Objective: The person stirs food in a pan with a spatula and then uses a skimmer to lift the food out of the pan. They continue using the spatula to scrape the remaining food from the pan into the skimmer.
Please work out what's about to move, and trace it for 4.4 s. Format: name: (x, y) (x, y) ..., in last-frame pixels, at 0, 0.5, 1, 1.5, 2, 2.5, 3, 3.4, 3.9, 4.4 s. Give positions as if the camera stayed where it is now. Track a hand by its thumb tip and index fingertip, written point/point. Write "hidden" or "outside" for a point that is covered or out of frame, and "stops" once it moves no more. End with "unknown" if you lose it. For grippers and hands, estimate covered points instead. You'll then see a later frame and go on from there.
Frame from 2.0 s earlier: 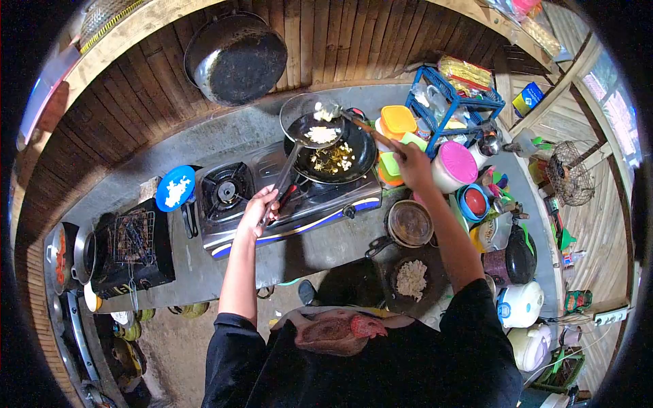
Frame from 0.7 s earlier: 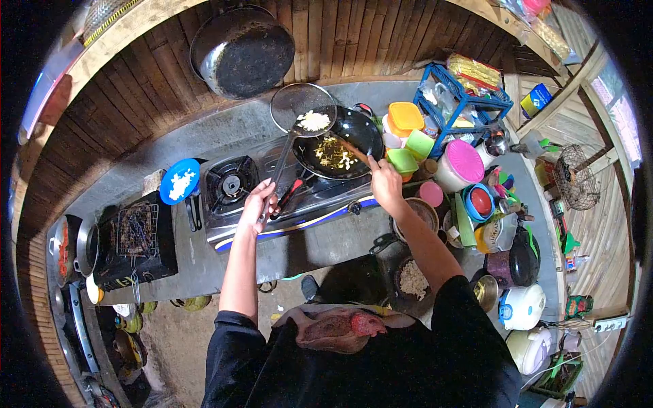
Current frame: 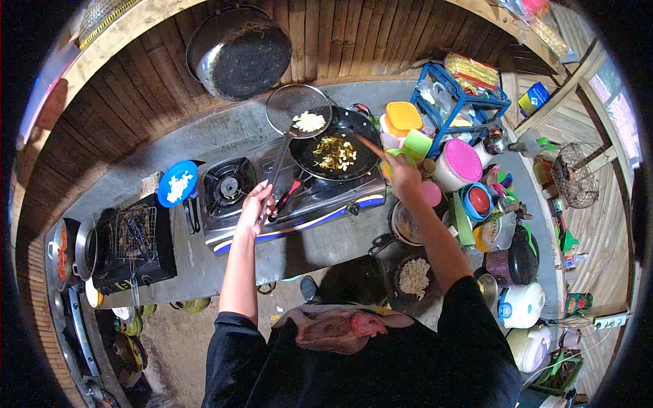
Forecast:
metal spatula with wooden handle: (367, 144) (354, 164) (354, 168) (387, 145) (361, 172) (367, 164) (364, 122) (390, 131) (385, 153) (375, 156)
heap of pale fried food pieces: (308, 122) (303, 124) (303, 122) (302, 126) (302, 123) (302, 121) (324, 124) (316, 124) stops
right hand: (395, 168)/(389, 154) (389, 180)/(378, 167) (387, 188)/(377, 172) (410, 169)/(410, 157) (390, 183)/(387, 179) (406, 168)/(404, 173) (395, 154)/(394, 137) (418, 139)/(421, 138) (412, 132)/(416, 137) (392, 133)/(395, 136)

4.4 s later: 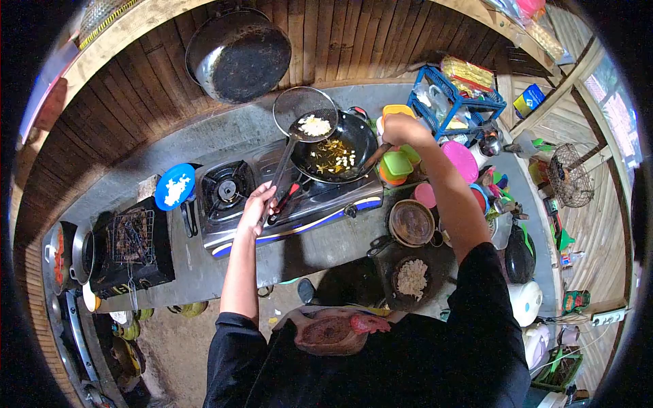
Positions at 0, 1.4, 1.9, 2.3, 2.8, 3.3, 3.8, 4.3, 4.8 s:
metal spatula with wooden handle: (373, 159) (353, 155) (378, 129) (366, 118) (387, 131) (388, 155) (365, 165) (364, 164) (347, 170)
right hand: (391, 136)/(393, 139) (375, 163)/(377, 161) (404, 149)/(405, 142) (398, 150)/(394, 134) (411, 146)/(413, 136) (414, 144)/(415, 142) (395, 156)/(398, 156) (392, 153)/(393, 155) (372, 166)/(372, 167)

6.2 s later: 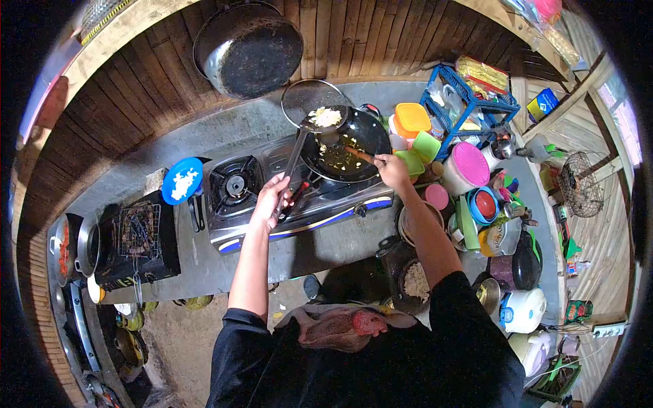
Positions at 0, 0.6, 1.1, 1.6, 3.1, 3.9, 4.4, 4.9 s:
wire mesh skimmer with long handle: (309, 113) (306, 116) (319, 120) (312, 117) (310, 114) (318, 121) (318, 123) (310, 120)
metal spatula with wooden handle: (355, 153) (387, 149) (389, 127) (405, 159) (357, 158) (401, 130) (379, 121) (405, 135)
heap of pale fried food pieces: (324, 117) (322, 121) (334, 127) (328, 121) (326, 118) (334, 127) (335, 127) (327, 124)
right hand: (375, 160)/(377, 156) (413, 165)/(416, 161) (420, 158)/(417, 145) (430, 159)/(432, 156) (384, 165)/(384, 163) (432, 149)/(432, 143) (409, 148)/(406, 136) (433, 144)/(432, 138)

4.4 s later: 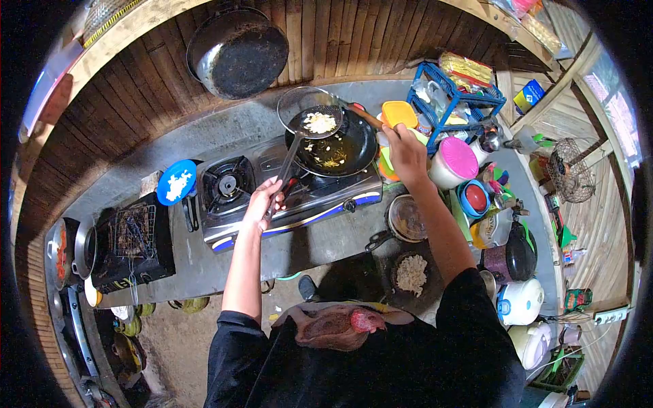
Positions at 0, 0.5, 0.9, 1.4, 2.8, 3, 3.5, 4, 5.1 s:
metal spatula with wooden handle: (361, 114) (388, 127) (380, 139) (366, 157) (343, 150) (340, 146) (344, 144) (377, 124) (383, 150)
heap of pale fried food pieces: (319, 122) (312, 120) (314, 121) (310, 119) (311, 112) (311, 111) (307, 115) (308, 125) (307, 122)
left hand: (280, 180)/(285, 178) (274, 178)/(277, 177) (276, 179)/(280, 176) (274, 178)/(277, 175) (274, 170)/(278, 168) (273, 170)/(278, 167) (271, 174)/(275, 171) (269, 183)/(272, 180) (266, 186)/(270, 182)
right hand: (391, 139)/(387, 127) (415, 135)/(414, 129) (401, 132)/(402, 128) (397, 144)/(397, 146) (361, 149)/(368, 153) (359, 150)/(364, 154) (366, 155)/(369, 153) (402, 145)/(405, 140) (409, 146)/(412, 148)

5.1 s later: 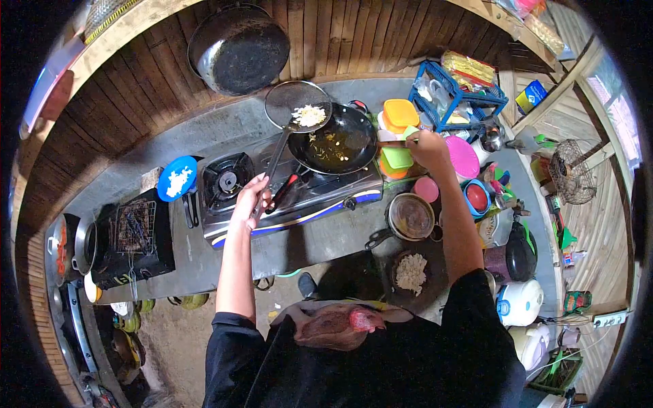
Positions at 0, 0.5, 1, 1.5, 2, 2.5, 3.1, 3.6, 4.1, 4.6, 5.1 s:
metal spatula with wooden handle: (384, 144) (371, 147) (363, 150) (351, 140) (349, 142) (383, 117) (362, 107) (389, 122) (375, 149) (356, 154) (342, 149)
left hand: (266, 178)/(270, 174) (273, 166)/(277, 164) (271, 163)/(276, 161) (272, 161)/(275, 160) (269, 164)/(274, 162) (273, 169)/(276, 167) (275, 173)/(279, 171) (269, 169)/(274, 167) stops
right hand: (410, 140)/(413, 142) (387, 123)/(390, 122) (384, 143)/(390, 144) (375, 142)/(377, 144) (375, 149)/(376, 146) (410, 129)/(411, 127) (393, 131)/(386, 117) (416, 128)/(417, 126) (401, 133)/(403, 136) (383, 147)/(389, 150) (364, 151)/(366, 155)

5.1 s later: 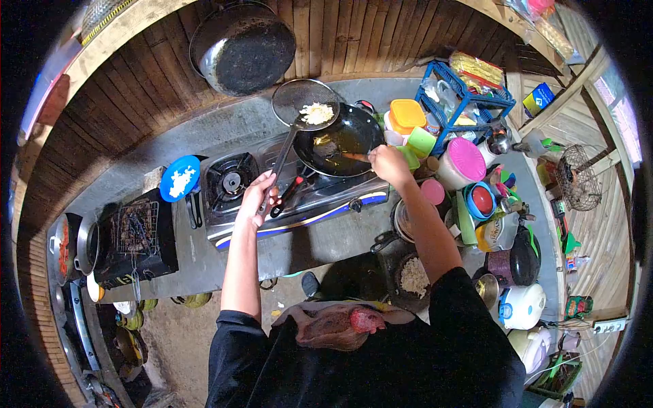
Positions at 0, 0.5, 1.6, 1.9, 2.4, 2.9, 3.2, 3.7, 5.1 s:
wire mesh skimmer with long handle: (300, 111) (300, 111) (309, 116) (310, 117) (304, 113) (302, 110) (300, 109) (302, 106) (311, 118)
metal spatula with wooden handle: (349, 155) (352, 146) (376, 116) (373, 109) (394, 119) (388, 155) (372, 154) (353, 147) (384, 120)
heap of pale fried food pieces: (316, 113) (316, 112) (326, 119) (327, 120) (322, 114) (320, 111) (318, 110) (319, 107) (328, 121)
right hand: (372, 158)/(373, 162) (372, 155)/(373, 153) (405, 150)/(407, 137) (408, 149)/(406, 132) (419, 141)/(421, 135) (410, 143)/(414, 148) (394, 151)/(401, 151) (373, 154)/(375, 155) (412, 149)/(415, 137)

